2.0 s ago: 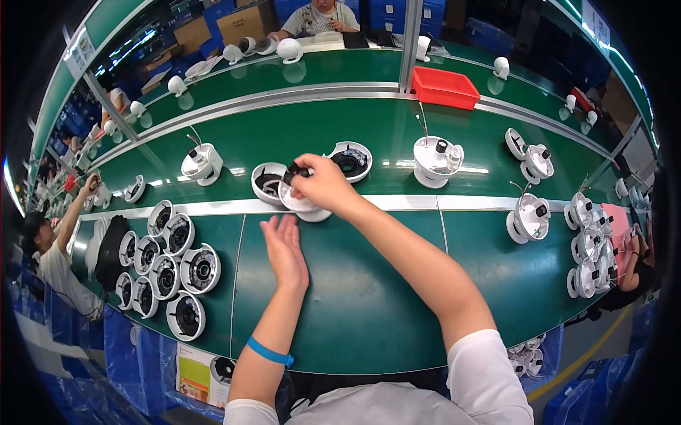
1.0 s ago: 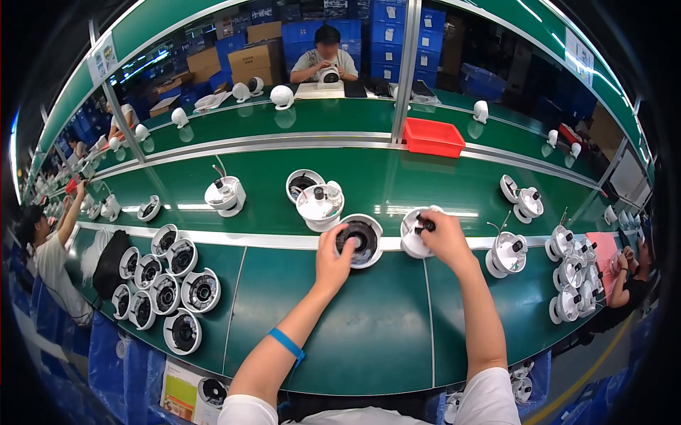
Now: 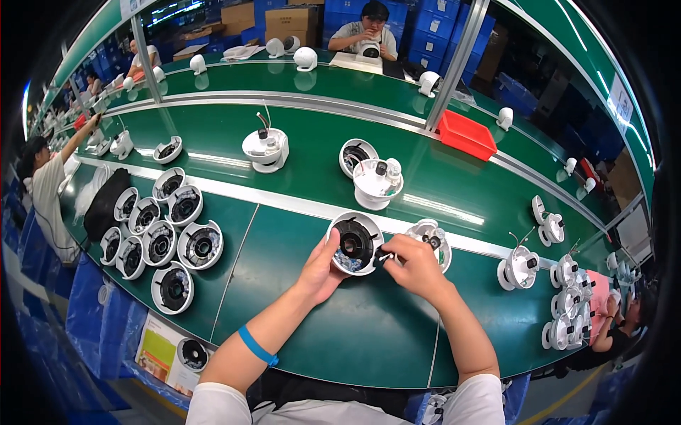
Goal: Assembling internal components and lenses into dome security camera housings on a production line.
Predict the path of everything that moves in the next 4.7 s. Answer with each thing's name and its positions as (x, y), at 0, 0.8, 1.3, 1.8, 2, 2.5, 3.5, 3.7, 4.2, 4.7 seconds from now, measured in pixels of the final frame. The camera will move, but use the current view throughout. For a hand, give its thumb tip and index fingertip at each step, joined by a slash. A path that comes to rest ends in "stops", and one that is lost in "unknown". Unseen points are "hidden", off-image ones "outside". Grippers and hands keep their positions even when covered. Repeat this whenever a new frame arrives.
white camera base with lens and wires: (429, 244) (393, 247) (393, 247) (393, 247) (393, 247) (393, 247) (393, 247) (393, 247) (393, 247) (351, 286)
white dome cover with black insert: (354, 244) (354, 251) (359, 256) (344, 247) (345, 254) (344, 254) (337, 265) (334, 265) (332, 269) (306, 252)
left hand: (333, 229)/(352, 225) (356, 259)/(348, 215) (364, 283)/(357, 224) (310, 234)/(337, 214) (309, 232)/(336, 215) (333, 262)/(338, 218) (327, 257)/(332, 227) (330, 262)/(335, 231) (327, 264)/(338, 240) (276, 237)/(293, 225)
right hand: (388, 261)/(385, 250) (365, 278)/(361, 269) (366, 276)/(361, 272) (362, 277)/(355, 267) (353, 281)/(348, 271) (349, 286)/(344, 276) (346, 288)/(339, 280) (338, 291)/(334, 286) (331, 292)/(330, 288) (357, 293)/(358, 266)

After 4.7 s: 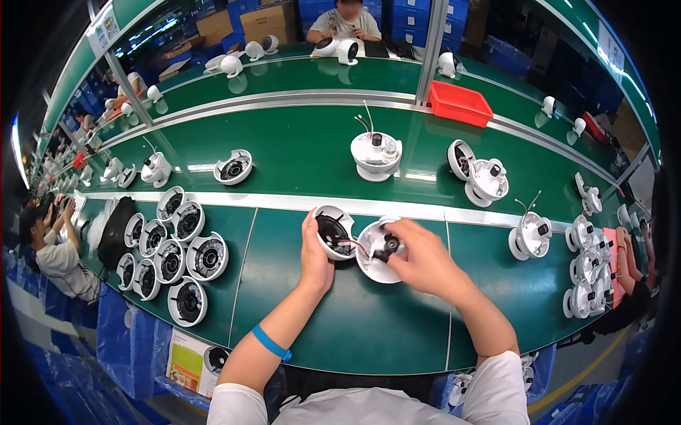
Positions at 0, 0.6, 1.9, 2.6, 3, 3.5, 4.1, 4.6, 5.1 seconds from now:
white camera base with lens and wires: (383, 251) (284, 149) (267, 149) stops
white dome cover with black insert: (333, 233) (253, 121) (225, 135) stops
white camera base with lens and wires: (377, 156) (377, 156) (332, 254) (313, 220) (275, 207) (265, 200) (255, 194) (236, 193) (236, 193)
white dome cover with black insert: (233, 167) (233, 167) (285, 247) (290, 229) (296, 229) (299, 228) (304, 226) (308, 228) (310, 229)
left hand: (310, 219)/(322, 208) (247, 199)/(253, 193) (176, 240)/(192, 230) (184, 216)/(218, 210) (197, 209)/(229, 202) (208, 205)/(239, 201) (218, 201)/(247, 198) (222, 200)/(249, 196) (220, 214)/(246, 188)
right hand: (391, 253)/(388, 231) (273, 142)/(283, 127) (249, 271)/(244, 215) (262, 243)/(251, 229) (250, 230)/(239, 221) (258, 222)/(249, 207) (269, 217)/(256, 208) (265, 224)/(255, 214) (258, 235)/(253, 226)

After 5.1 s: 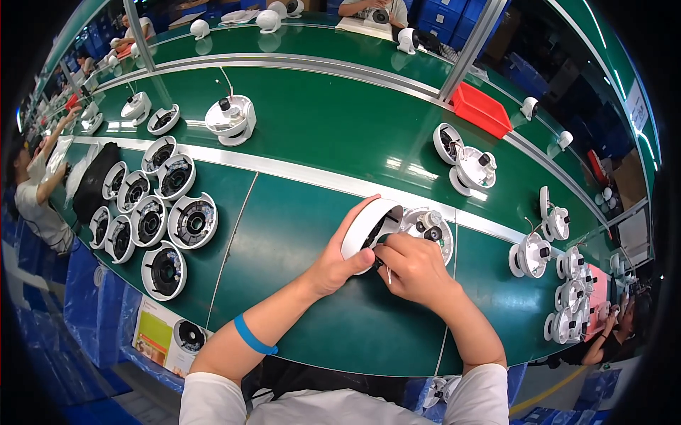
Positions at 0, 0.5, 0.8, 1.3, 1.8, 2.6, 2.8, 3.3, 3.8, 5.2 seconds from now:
white camera base with lens and wires: (427, 235) (427, 235) (427, 235) (427, 235) (427, 235) (427, 235) (427, 235) (427, 235) (427, 256) (451, 169)
white dome cover with black insert: (371, 232) (384, 248) (353, 224) (363, 232) (363, 231) (351, 227) (359, 232) (367, 238) (373, 209) (436, 137)
white camera base with lens and wires: (231, 119) (231, 119) (231, 119) (231, 119) (231, 119) (231, 119) (231, 119) (231, 119) (231, 119) (407, 376)
white dome cover with black insert: (163, 120) (163, 120) (163, 120) (163, 120) (163, 120) (163, 120) (163, 120) (163, 120) (163, 120) (159, 308)
left hand: (369, 248)/(373, 195) (387, 289)/(386, 208) (326, 212)/(365, 202) (343, 235)/(368, 194) (356, 239)/(365, 194) (333, 202)/(371, 201) (354, 218)/(366, 197) (378, 238)/(381, 205) (363, 191)/(383, 197) (131, 261)/(171, 249)
right hand: (384, 265)/(382, 255) (391, 256)/(385, 251) (387, 253)/(377, 238) (370, 269)/(369, 254) (367, 266)/(366, 257) (400, 238)/(390, 224) (385, 252)/(379, 242) (384, 264)/(379, 257) (436, 245)/(430, 232) (432, 410)/(410, 375)

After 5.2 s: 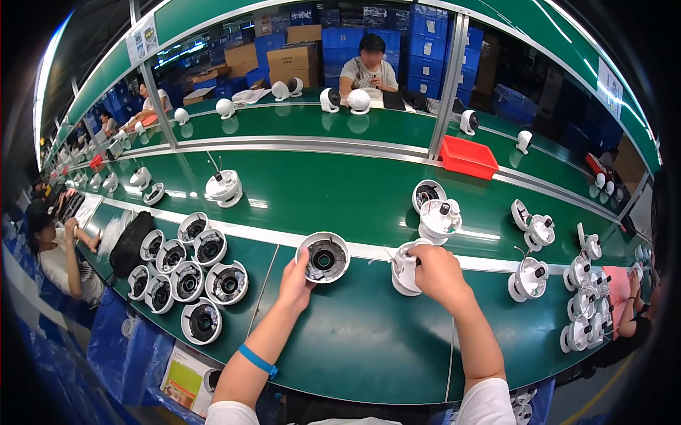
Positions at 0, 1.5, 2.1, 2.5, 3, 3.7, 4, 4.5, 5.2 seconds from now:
white camera base with lens and wires: (412, 268) (354, 241) stops
white dome cover with black insert: (323, 258) (325, 239) (319, 236) stops
left hand: (303, 247)/(314, 248) (315, 235)/(324, 224) (318, 240)/(319, 223) (314, 235)/(319, 222) (301, 227)/(315, 222) (307, 232)/(314, 219) (307, 231)/(313, 219) (311, 234)/(313, 219) (308, 225)/(315, 220)
right hand: (420, 267)/(410, 258) (338, 261)/(334, 253) (331, 254)/(330, 251) (331, 252)/(327, 248) (325, 245)/(320, 239) (322, 254)/(318, 244) (320, 251)/(320, 245) (320, 249)/(320, 247) (327, 239)/(322, 234)

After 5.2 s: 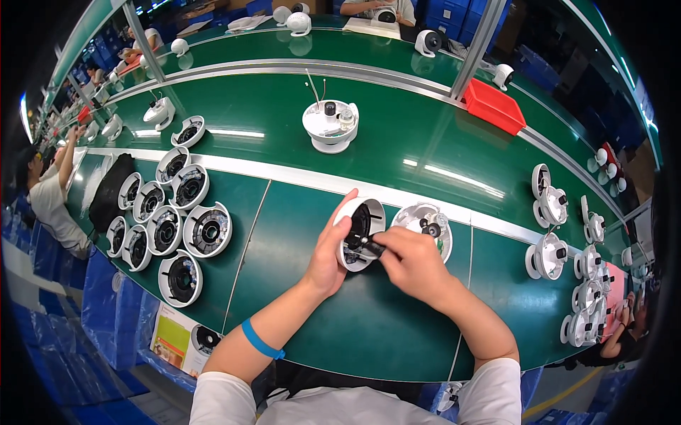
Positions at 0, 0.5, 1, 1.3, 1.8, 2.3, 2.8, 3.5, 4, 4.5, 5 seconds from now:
white camera base with lens and wires: (422, 231) (422, 231) (422, 231) (436, 266) (502, 225) (530, 174) stops
white dome cover with black insert: (360, 234) (383, 232) (379, 237) (389, 252) (486, 190) (524, 137) stops
white camera base with lens and wires: (330, 124) (330, 124) (330, 124) (330, 124) (330, 124) (330, 124) (444, 223) (435, 270) (434, 232) stops
white dome cover with black insert: (188, 132) (188, 132) (188, 132) (188, 132) (188, 132) (188, 132) (281, 181) (281, 250) (252, 265) (241, 261) (276, 283)
left hand: (345, 215)/(356, 192) (381, 236)/(381, 200) (369, 233)/(372, 203) (360, 235)/(370, 216) (358, 199)/(357, 200) (203, 127)/(193, 137) (252, 185)/(232, 151) (232, 225)/(295, 219) (232, 246)/(290, 225) (251, 296)/(289, 203) (304, 338)/(317, 207)
right hand: (386, 249)/(376, 236) (390, 263)/(390, 258) (390, 261)/(388, 257) (454, 283)/(444, 255) (522, 204)/(515, 189) (460, 153)/(480, 121) (461, 222)/(450, 195) (362, 284)/(365, 255) (322, 300)/(310, 284) (314, 294)/(315, 289) (343, 299)/(342, 295)

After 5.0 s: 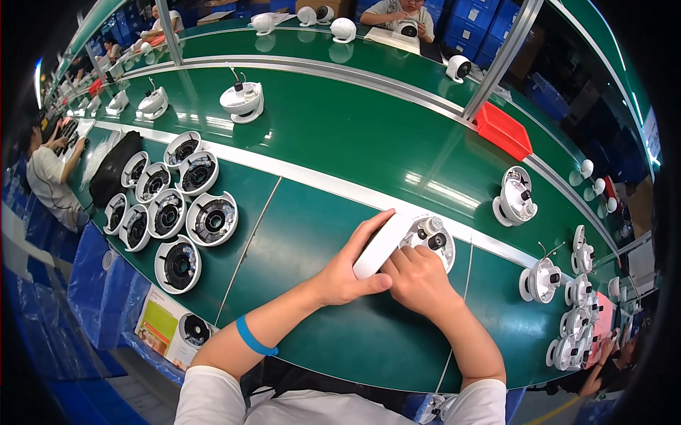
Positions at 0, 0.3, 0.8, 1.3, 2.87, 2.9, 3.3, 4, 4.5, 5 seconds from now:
white camera base with lens and wires: (429, 241) (429, 241) (429, 241) (429, 241) (429, 241) (429, 241) (429, 241) (429, 241) (546, 299) (576, 263)
white dome cover with black insert: (382, 245) (385, 237) (392, 238) (401, 239) (421, 248) (423, 249) (427, 251) (434, 253) (455, 274) (502, 230)
left hand: (388, 279)/(387, 209) (397, 266)/(402, 207) (406, 251)/(411, 207) (433, 267)/(422, 207) (464, 249)/(456, 224) (465, 250)/(458, 224) (473, 255)/(465, 229) (478, 246)/(474, 233) (492, 283)/(480, 267) (273, 396)/(312, 378)
right hand: (388, 270)/(389, 267) (403, 271)/(403, 264) (415, 277)/(415, 266) (424, 278)/(426, 269) (464, 285)/(464, 276) (464, 286)/(464, 277) (473, 289)/(474, 282) (508, 279)/(511, 271) (555, 301)/(545, 285) (595, 242)/(590, 240)

